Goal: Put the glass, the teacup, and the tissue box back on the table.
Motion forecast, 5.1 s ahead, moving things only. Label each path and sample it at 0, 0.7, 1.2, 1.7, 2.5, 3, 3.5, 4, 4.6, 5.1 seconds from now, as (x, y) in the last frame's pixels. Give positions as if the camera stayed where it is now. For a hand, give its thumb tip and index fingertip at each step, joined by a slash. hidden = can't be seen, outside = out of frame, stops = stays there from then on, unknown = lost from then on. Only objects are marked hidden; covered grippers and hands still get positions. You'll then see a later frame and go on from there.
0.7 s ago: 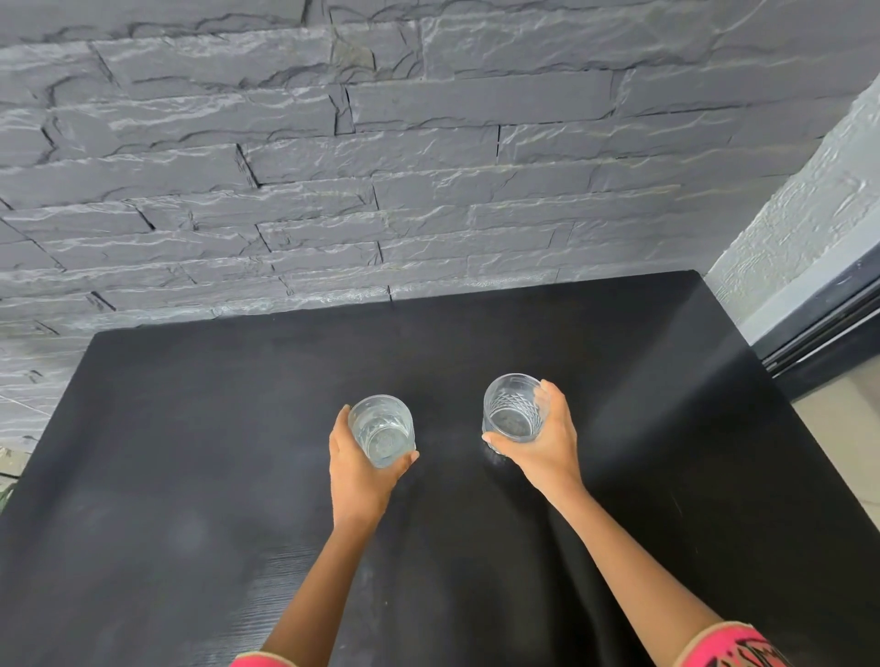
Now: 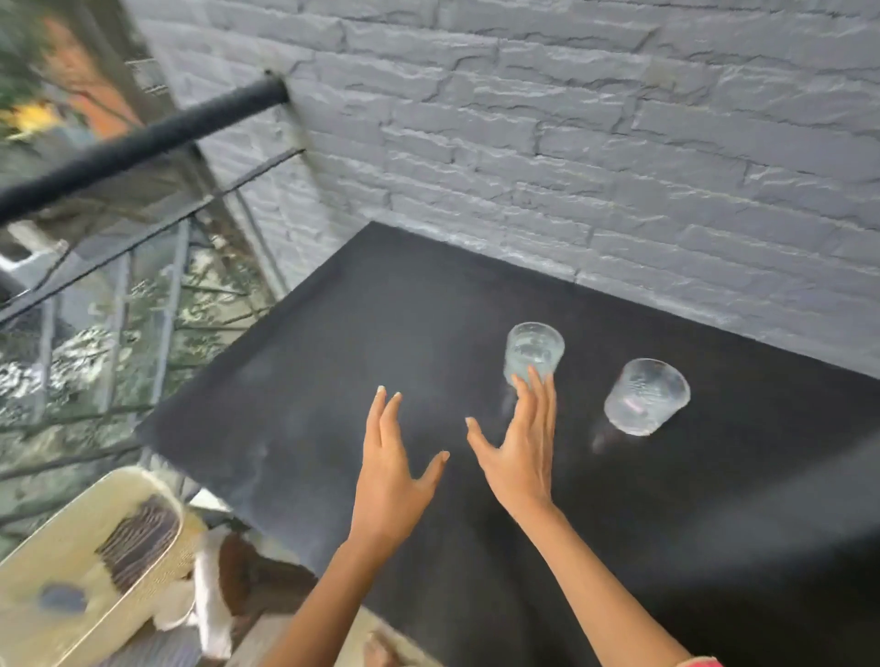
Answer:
white teacup: hidden (168, 611) (168, 611) (159, 624) (104, 482) (443, 420) (576, 439) (580, 430) stops
left hand: (447, 449)/(398, 389) outside/(94, 652) outside/(145, 639) outside/(145, 617) (88, 556)/(93, 471) (391, 471)/(435, 399) (549, 476)/(588, 434) (564, 465)/(588, 425) (514, 483)/(513, 424) (276, 554)/(287, 495)
right hand: (473, 419)/(516, 377) (172, 639)/(175, 610) (189, 634)/(199, 611) (170, 639)/(176, 634) (101, 516)/(99, 525) (431, 469)/(416, 463) (571, 472)/(564, 469) (572, 462)/(566, 459) (562, 462)/(567, 456) (321, 525)/(325, 514)

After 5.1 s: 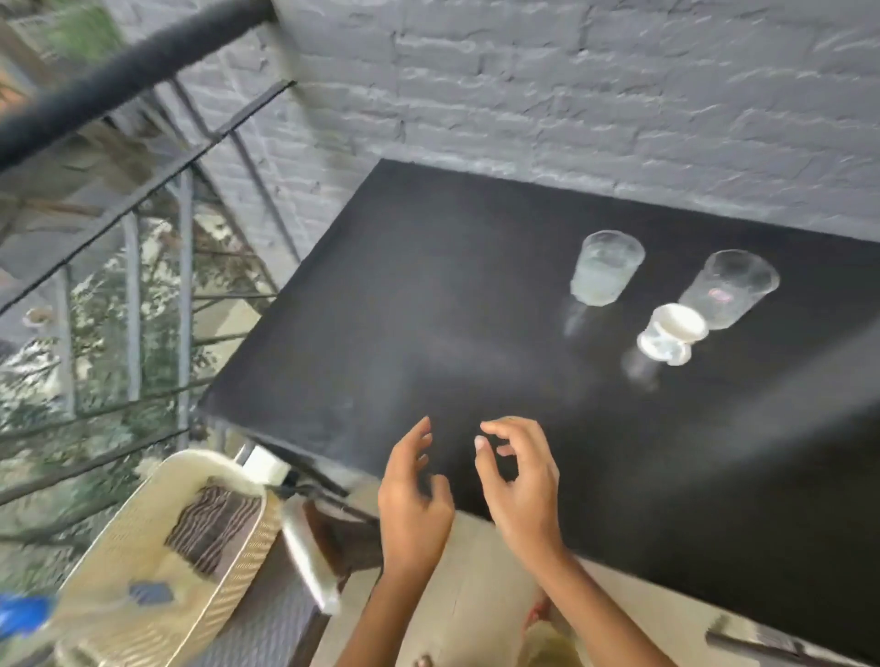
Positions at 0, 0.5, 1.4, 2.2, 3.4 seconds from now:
wooden tissue holder with white tissues: (319, 550) (319, 550) (261, 524) (637, 132) (856, 311)
left hand: (419, 488)/(418, 428) (290, 618)/(283, 565) (257, 620)/(245, 551) (610, 226)/(674, 151) (855, 335)/(857, 304)
right hand: (473, 447)/(472, 436) (289, 564)/(334, 516) (237, 583)/(273, 533) (613, 188)/(701, 175) (849, 316)/(879, 318)

